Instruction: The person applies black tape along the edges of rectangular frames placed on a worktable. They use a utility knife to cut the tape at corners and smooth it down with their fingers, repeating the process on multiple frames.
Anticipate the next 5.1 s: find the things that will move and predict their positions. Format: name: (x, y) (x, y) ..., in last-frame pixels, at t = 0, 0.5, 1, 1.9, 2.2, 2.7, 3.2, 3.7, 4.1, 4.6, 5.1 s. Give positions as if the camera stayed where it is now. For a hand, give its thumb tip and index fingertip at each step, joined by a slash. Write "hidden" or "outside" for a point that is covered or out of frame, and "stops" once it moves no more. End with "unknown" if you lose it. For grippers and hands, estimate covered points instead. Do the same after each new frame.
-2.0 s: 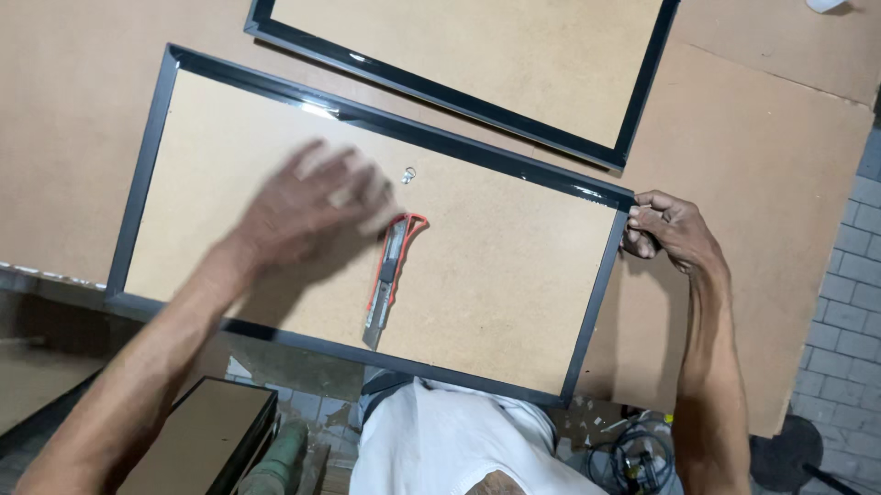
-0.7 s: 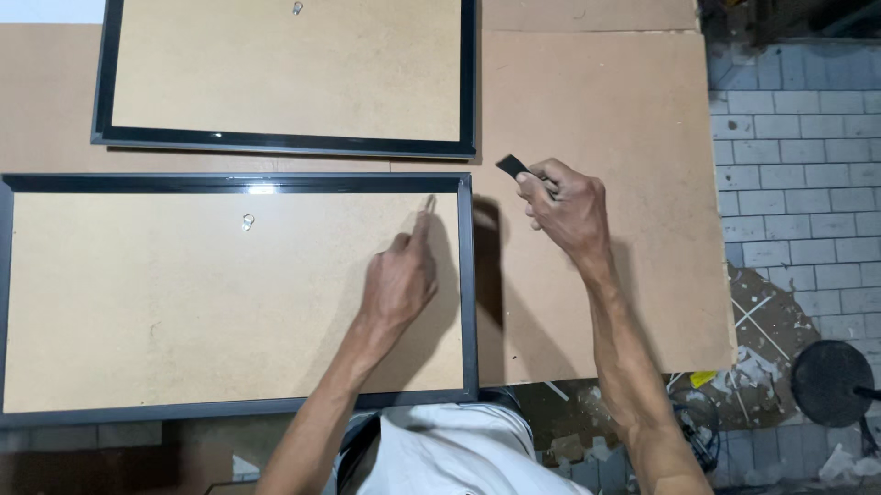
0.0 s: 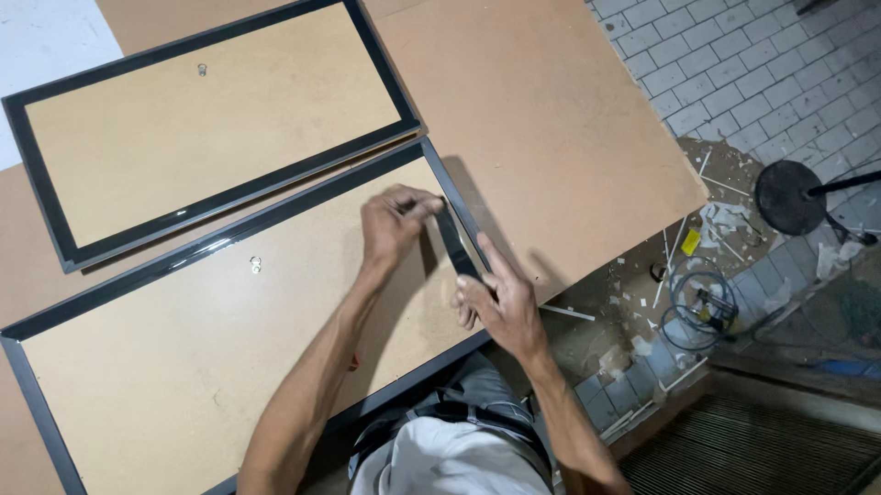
red utility knife: (358, 351) (358, 351) (358, 351) (358, 351) (358, 351) (358, 351) (428, 325) (463, 362) (488, 324) (294, 346) (269, 371)
roll of black tape: (471, 289) (494, 290) (500, 292) (529, 366) (529, 361) (524, 366) (519, 361) (518, 361) (582, 371) (361, 396) (145, 492)
left hand: (436, 203)/(432, 200) (423, 163)/(414, 153) (421, 163)/(397, 139) (428, 160)/(404, 138) (523, 312)/(483, 248) (473, 241)/(424, 160) (422, 346)/(421, 314) (443, 384)/(483, 333) (489, 345)/(507, 319) (312, 406)/(302, 373) (114, 432)/(110, 421)
right hand: (467, 280)/(479, 240) (493, 288)/(503, 251) (502, 289)/(506, 256) (534, 356)/(535, 343) (522, 339)/(526, 333) (523, 341)/(514, 345) (518, 335)/(513, 347) (512, 339)/(505, 347) (571, 356)/(567, 360) (371, 401)/(361, 385) outside/(177, 429)

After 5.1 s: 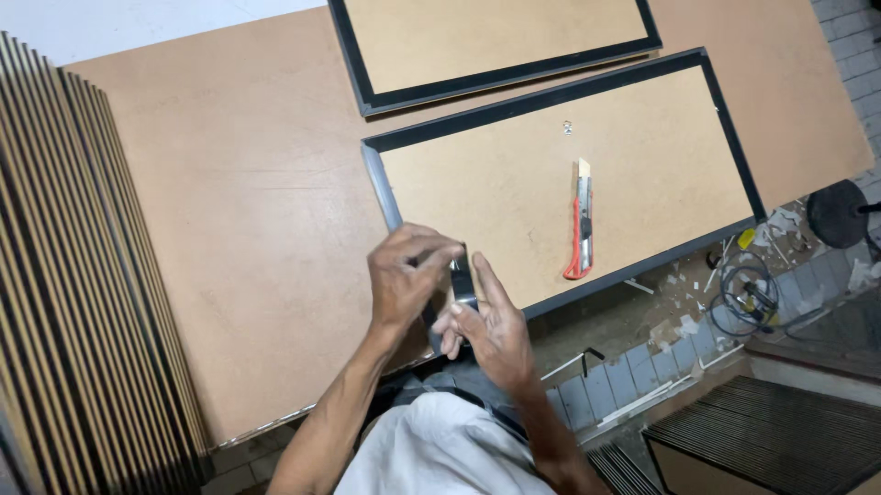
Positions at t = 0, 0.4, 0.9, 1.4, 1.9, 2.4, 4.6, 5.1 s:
roll of black tape: (461, 305) (435, 302) (438, 302) (469, 394) (458, 380) (459, 380) (548, 399) (575, 382)
left hand: (451, 247)/(449, 237) (385, 152)/(382, 145) (389, 155)/(381, 143) (394, 149)/(381, 151) (454, 324)/(428, 255) (437, 224)/(396, 150) unknown
right hand: (467, 311)/(477, 263) (440, 303)/(459, 259) (439, 297)/(456, 254) (484, 404)/(490, 379) (463, 366)/(468, 359) (458, 360)/(450, 360) (541, 397)/(534, 387) (571, 378)/(565, 372)

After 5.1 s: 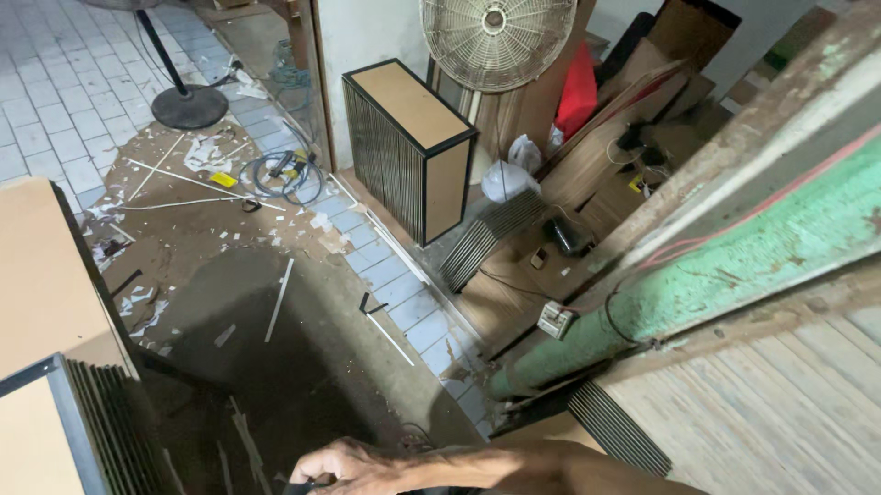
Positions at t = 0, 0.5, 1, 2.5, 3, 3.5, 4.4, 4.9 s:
roll of black tape: (311, 485) (224, 423) (58, 439) (59, 439) (47, 311) (78, 317) (85, 320) (90, 332)
right hand: outside (228, 432)/(223, 435) (60, 442)/(49, 455) (25, 437)/outside (65, 330)/(47, 335) (93, 336)/(84, 339) (80, 339)/(98, 335) (94, 351)/(108, 351)

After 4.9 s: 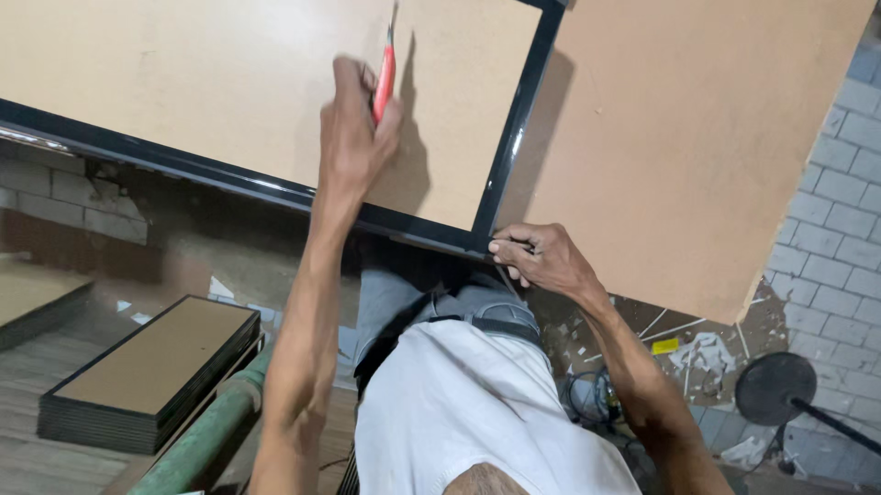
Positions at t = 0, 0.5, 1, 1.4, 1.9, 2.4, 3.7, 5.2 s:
red utility knife: (384, 83) (459, 292) (387, 280) outside outside outside (314, 106) (314, 106)
roll of black tape: (518, 256) (507, 261) (523, 253) (521, 218) (632, 34) outside outside (610, 89)
black-edged rectangular frame: (262, 76) (262, 76) (262, 76) (269, 53) outside outside outside outside
left hand: (391, 92)/(373, 72) (463, 324)/(469, 260) (388, 281)/(377, 236) outside outside outside outside unknown
right hand: (495, 246)/(492, 249) (490, 252)/(484, 249) (499, 257)/(509, 229) (489, 216)/(523, 197) (583, 38)/(632, 21) outside outside (575, 84)/(590, 64)

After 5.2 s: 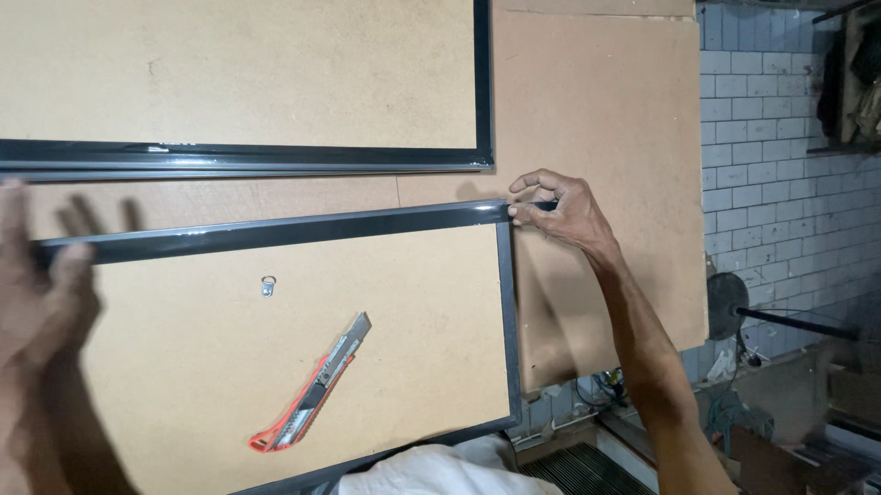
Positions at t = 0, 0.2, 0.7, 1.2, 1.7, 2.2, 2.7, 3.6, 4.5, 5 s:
red utility knife: (314, 385) (314, 385) (314, 385) (314, 385) (447, 302) (489, 258) (425, 362) (469, 378) stops
roll of black tape: (542, 210) (535, 211) (532, 212) (531, 218) (506, 212) (503, 205) (529, 302) (471, 391) (492, 382) (493, 443)
right hand: (512, 215)/(515, 190) (507, 208)/(507, 195) (513, 203)/(514, 192) (516, 192)/(513, 198) (482, 190)/(480, 193) (485, 189)/(481, 188) (535, 286)/(523, 265) (468, 402)/(484, 358) (493, 390)/(506, 354) (506, 456)/(514, 431)

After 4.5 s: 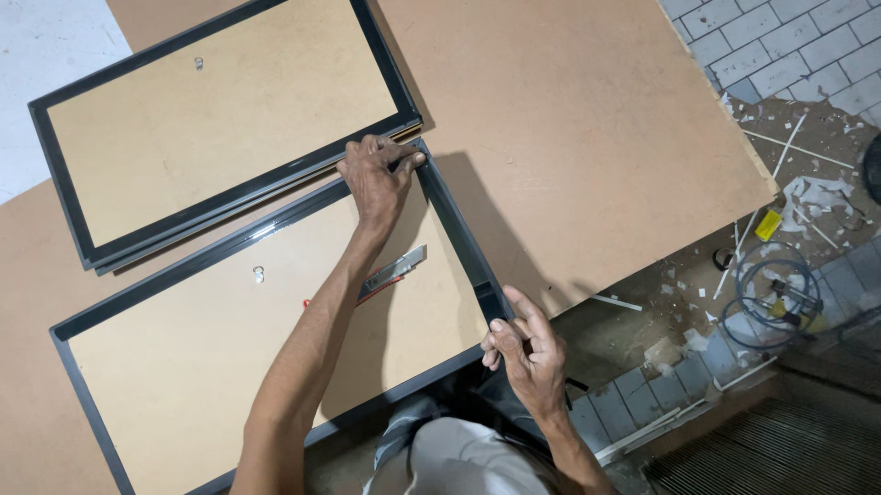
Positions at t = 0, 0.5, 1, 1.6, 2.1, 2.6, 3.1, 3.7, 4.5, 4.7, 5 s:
red utility knife: (374, 282) (374, 282) (374, 282) (374, 282) (352, 317) (414, 329) (463, 338) (283, 380) (242, 400) stops
roll of black tape: (497, 319) (534, 384) (522, 371) (521, 372) (521, 372) (520, 367) (526, 366) (397, 415) (167, 470) (157, 465) (150, 467)
right hand: (497, 325)/(505, 289) (549, 393)/(555, 367) (524, 361)/(530, 344) (520, 352)/(520, 346) (521, 342)/(517, 351) (518, 343)/(512, 350) (523, 347)/(518, 356) (404, 411)/(397, 395) (154, 483)/(197, 423) (141, 474)/(187, 415) (134, 470)/(176, 413)

